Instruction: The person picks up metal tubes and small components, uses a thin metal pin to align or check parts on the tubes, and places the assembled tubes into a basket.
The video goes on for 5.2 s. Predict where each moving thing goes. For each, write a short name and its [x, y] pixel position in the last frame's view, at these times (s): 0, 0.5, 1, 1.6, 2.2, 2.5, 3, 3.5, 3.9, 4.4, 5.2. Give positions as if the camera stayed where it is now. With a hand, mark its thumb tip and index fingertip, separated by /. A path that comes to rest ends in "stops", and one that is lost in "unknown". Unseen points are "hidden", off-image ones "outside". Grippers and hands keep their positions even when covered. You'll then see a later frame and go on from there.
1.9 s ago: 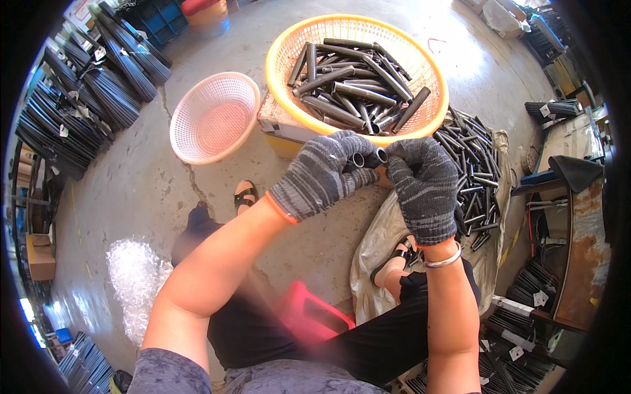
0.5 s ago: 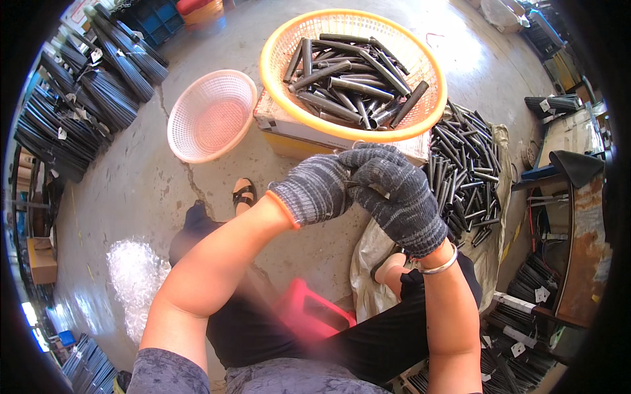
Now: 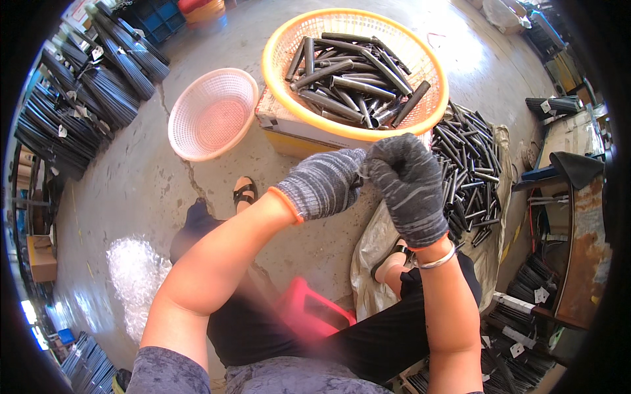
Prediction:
pair of black metal tubes: hidden [360, 164] [300, 189] [293, 197] [297, 196] [301, 172] [318, 189] [338, 190] [329, 180] hidden hidden
small thin metal blade: hidden hidden hidden [343, 191] [393, 162] [412, 150] hidden hidden hidden [449, 124] [430, 157]
left hand: [356, 185]/[365, 167] [372, 185]/[381, 163] [354, 173]/[352, 169] [349, 172]/[351, 162] [339, 197]/[347, 181] [342, 154]/[354, 123] [348, 216]/[359, 202] [352, 221]/[363, 210] [350, 207]/[357, 196] [352, 140]/[372, 130] [426, 162]/[422, 134]
right hand: [372, 163]/[377, 158] [428, 145]/[434, 128] [418, 147]/[421, 137] [355, 179]/[352, 175] [453, 133]/[455, 133] [415, 155]/[417, 141] [409, 155]/[411, 148] [409, 147]/[410, 145] [441, 142]/[441, 141] [445, 132]/[448, 131] [463, 159]/[441, 143]

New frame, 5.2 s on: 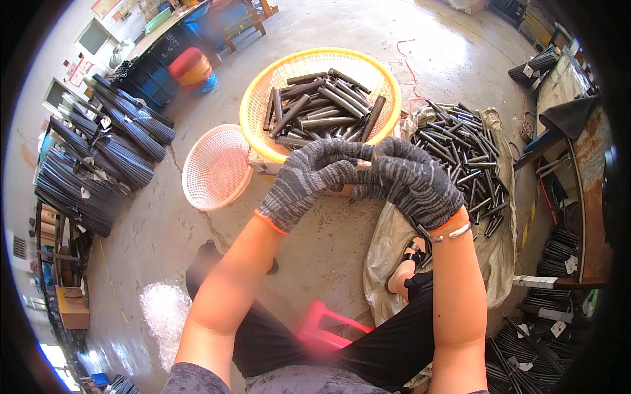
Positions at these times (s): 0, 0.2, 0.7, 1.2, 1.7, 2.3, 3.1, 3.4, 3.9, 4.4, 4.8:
small thin metal blade: [363, 164] [354, 176] [375, 167] [397, 159] [391, 157] [402, 144] hidden hidden hidden hidden hidden
left hand: [358, 170]/[359, 147] [343, 169]/[344, 156] [336, 198]/[340, 171] [312, 212]/[312, 184] [281, 227]/[289, 205] [276, 223]/[278, 203] [277, 236]/[284, 213] [286, 235]/[291, 209] [276, 238]/[279, 215] stops
right hand: [386, 157]/[368, 150] [368, 180]/[353, 176] [374, 188]/[354, 185] [397, 138]/[389, 138] [395, 137]/[385, 139] [409, 129]/[401, 128] [445, 187]/[446, 189] [452, 221]/[459, 224] [435, 219]/[440, 222] [442, 194]/[446, 194] [435, 195]/[438, 195]

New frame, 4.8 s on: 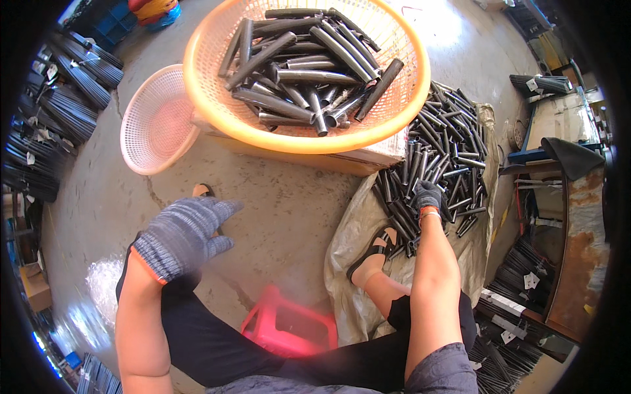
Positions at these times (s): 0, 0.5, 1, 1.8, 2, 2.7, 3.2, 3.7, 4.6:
pair of black metal tubes: hidden [415, 194] [282, 207] [229, 197] [243, 222] [263, 220] [264, 222] [264, 240] [264, 209]
small thin metal blade: hidden hidden hidden hidden [298, 202] [303, 215] [302, 210] [301, 205] [404, 151]
left hand: [228, 245]/[231, 206] [260, 228]/[269, 186] [256, 207]/[263, 196] [252, 223]/[259, 178] [263, 244]/[278, 191] [273, 247]/[289, 208] [273, 234]/[288, 205] [270, 262]/[297, 235] [254, 233]/[268, 202]
right hand: [415, 181]/[418, 182] [433, 210]/[432, 208] [312, 244]/[304, 228] [298, 235]/[287, 213] [313, 207]/[309, 186] [312, 220]/[306, 205] [304, 210]/[298, 204] [309, 201]/[311, 196] [400, 157]/[406, 146]

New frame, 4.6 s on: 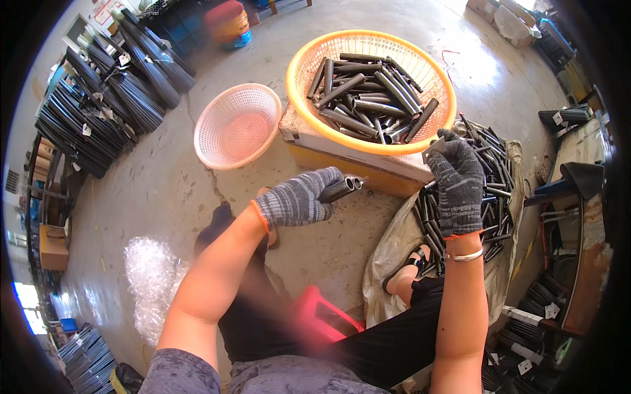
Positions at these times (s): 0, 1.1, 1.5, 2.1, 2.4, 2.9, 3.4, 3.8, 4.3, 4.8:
pair of black metal tubes: [337, 191] [342, 204] [339, 202] [330, 215] [319, 218] [333, 204] [327, 206] [328, 198] [322, 175] [317, 210]
small thin metal blade: [433, 150] hidden hidden [364, 188] [425, 157] [408, 170] [390, 183] [376, 193] [387, 181] [375, 184]
left hand: [327, 208]/[341, 187] [335, 222]/[352, 191] [337, 221]/[348, 190] [342, 231]/[355, 215] [331, 227]/[343, 212] [325, 218]/[343, 209] [324, 225]/[336, 210] [321, 215]/[338, 195] [330, 199]/[342, 167] [345, 224]/[357, 211]
right hand: [431, 154]/[433, 146] [369, 203]/[369, 198] [370, 200]/[369, 197] [389, 186]/[384, 179] [424, 162]/[428, 158] [365, 226]/[360, 215] [349, 229]/[345, 219] [377, 207]/[375, 196] [386, 191]/[389, 182] [377, 191]/[381, 184]

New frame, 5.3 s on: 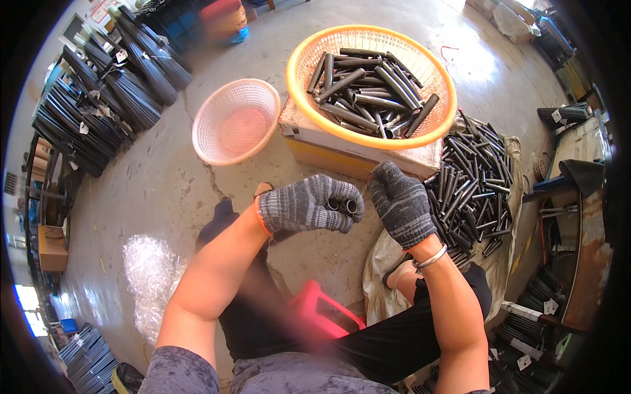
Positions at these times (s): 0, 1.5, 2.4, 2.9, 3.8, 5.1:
pair of black metal tubes: [333, 208] [342, 71] [342, 71] [342, 71] [342, 71] hidden
small thin metal blade: hidden hidden [418, 183] [434, 171] [422, 187] [463, 219]
left hand: [347, 229]/[358, 218] [341, 87]/[372, 53] [409, 206]/[412, 171] [332, 185]/[329, 170] [290, 215]/[294, 186] [297, 222]/[310, 196]
right hand: [376, 183]/[379, 177] [411, 194]/[412, 186] [430, 189]/[414, 181] [445, 176]/[426, 150] [430, 197]/[423, 179] [461, 218]/[460, 218]

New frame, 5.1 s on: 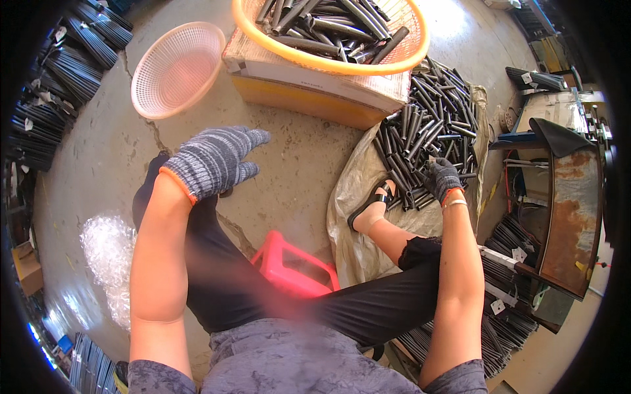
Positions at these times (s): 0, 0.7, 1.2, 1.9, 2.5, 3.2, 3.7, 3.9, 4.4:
pair of black metal tubes: hidden hidden hidden hidden [323, 142] [277, 112] [287, 128] [290, 120] [289, 115]
small thin metal blade: [432, 161] hidden hidden hidden hidden hidden [319, 102] [330, 94] [333, 90]
left hand: [250, 166]/[263, 134] [244, 168]/[253, 137] [247, 168]/[251, 138] [246, 169]/[253, 137] [323, 172]/[332, 114] [302, 122]/[305, 93] [312, 133]/[321, 95] [309, 127]/[317, 93] [307, 131]/[310, 101]
right hand: [430, 159]/[429, 159] [407, 187]/[411, 189] [406, 174]/[416, 171] [406, 178]/[410, 177] [361, 118]/[345, 118] [345, 101]/[344, 88] [325, 111]/[329, 103] [332, 104]/[334, 95] [337, 104]/[336, 91]

